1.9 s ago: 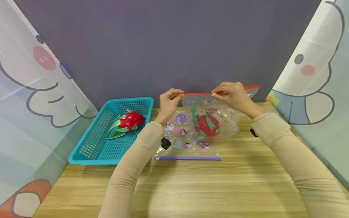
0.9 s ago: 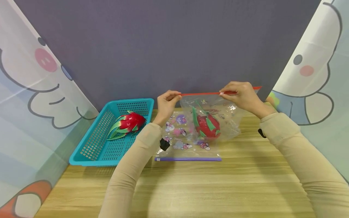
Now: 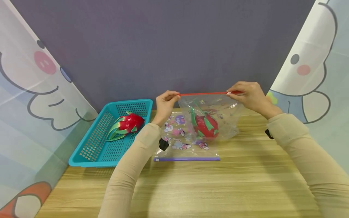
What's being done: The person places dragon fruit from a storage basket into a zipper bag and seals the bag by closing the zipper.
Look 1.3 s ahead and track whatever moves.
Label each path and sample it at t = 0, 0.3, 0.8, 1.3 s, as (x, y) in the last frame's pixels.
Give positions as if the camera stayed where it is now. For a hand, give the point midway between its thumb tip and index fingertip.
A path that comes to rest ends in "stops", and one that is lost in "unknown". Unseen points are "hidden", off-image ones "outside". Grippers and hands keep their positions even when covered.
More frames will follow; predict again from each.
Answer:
right hand: (230, 93) (234, 92) (238, 92) (242, 93)

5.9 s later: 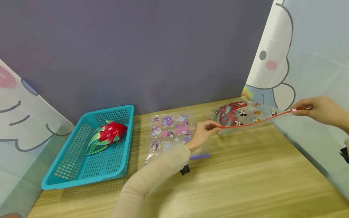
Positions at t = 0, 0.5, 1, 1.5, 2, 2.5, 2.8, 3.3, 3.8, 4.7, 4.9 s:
clear bag with red zipper: (246, 116) (248, 126) (248, 128) (249, 129) stops
red dragon fruit: (227, 115) (228, 122) (229, 124) (228, 123) (223, 119) stops
clear bag with purple zipper: (173, 135) (173, 135) (173, 135) (173, 135) (173, 135) (173, 135) (173, 135) (173, 135) (173, 135) (172, 130) (173, 126)
left hand: (223, 129) (227, 147) (228, 150) (228, 154) (207, 149) (168, 148) (159, 153) (157, 159) (156, 159) (154, 149) (155, 139)
right hand: (298, 112) (298, 135) (298, 140) (295, 141) (278, 135) (210, 137) (187, 153) (189, 159) (189, 158) (187, 142) (187, 135)

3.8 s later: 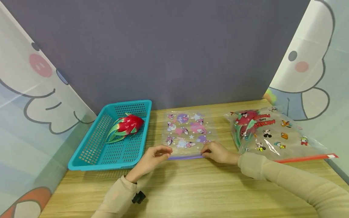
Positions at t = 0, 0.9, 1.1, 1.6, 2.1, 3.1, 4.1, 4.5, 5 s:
clear bag with purple zipper: (189, 134) (188, 129) (190, 125) (190, 128) (198, 124) (202, 122) (196, 121) (199, 114) (205, 113)
left hand: (171, 155) (170, 146) (171, 135) (171, 122) (176, 120) (174, 123) (182, 122) (183, 117) (178, 114)
right hand: (202, 157) (202, 141) (202, 135) (199, 131) (206, 112) (221, 99) (207, 115) (219, 100) (224, 101)

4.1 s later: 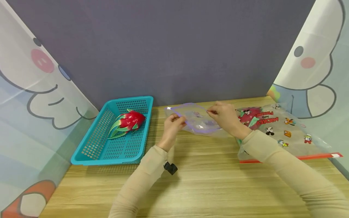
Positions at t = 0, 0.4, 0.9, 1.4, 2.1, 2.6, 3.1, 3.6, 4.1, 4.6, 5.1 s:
clear bag with purple zipper: (197, 118) (200, 111) (206, 110) (203, 113) (202, 117) stops
left hand: (183, 119) (184, 114) (180, 111) (177, 119) (181, 123) (178, 139) (137, 119) (126, 113) (125, 119) (128, 122) (128, 121)
right hand: (208, 112) (220, 98) (226, 98) (219, 99) (212, 108) stops

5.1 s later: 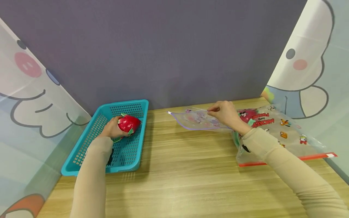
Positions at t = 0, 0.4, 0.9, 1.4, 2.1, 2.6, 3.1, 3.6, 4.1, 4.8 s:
clear bag with purple zipper: (200, 120) (199, 120) (199, 120) (199, 120) (199, 119) (199, 122) (206, 124) (208, 125) (203, 122) (198, 120)
red dragon fruit: (127, 125) (127, 124) (125, 119) (129, 112) (149, 114) (167, 120) (183, 122) (188, 126) (192, 132) (194, 139)
left hand: (122, 126) (123, 125) (119, 120) (123, 113) (145, 115) (164, 120) (181, 123) (186, 127) (190, 133) (195, 140)
right hand: (209, 112) (209, 112) (208, 112) (208, 112) (208, 112) (205, 114) (204, 114) (202, 115) (200, 113) (201, 112)

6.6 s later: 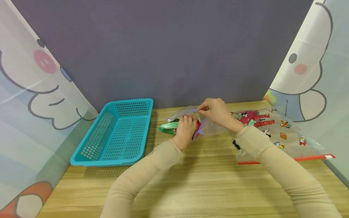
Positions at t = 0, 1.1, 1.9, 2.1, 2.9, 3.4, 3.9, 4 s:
clear bag with purple zipper: (201, 121) (200, 121) (198, 124) (198, 125) (198, 125) (196, 127) (195, 119) (195, 113)
red dragon fruit: (192, 125) (194, 123) (191, 129) (191, 129) (197, 125) (196, 126) (196, 121) (196, 118)
left hand: (193, 128) (195, 123) (173, 129) (176, 130) (174, 119) (173, 119) (171, 112) (170, 108)
right hand: (199, 111) (201, 106) (204, 106) (205, 106) (212, 112) (215, 140) (217, 123) (220, 116)

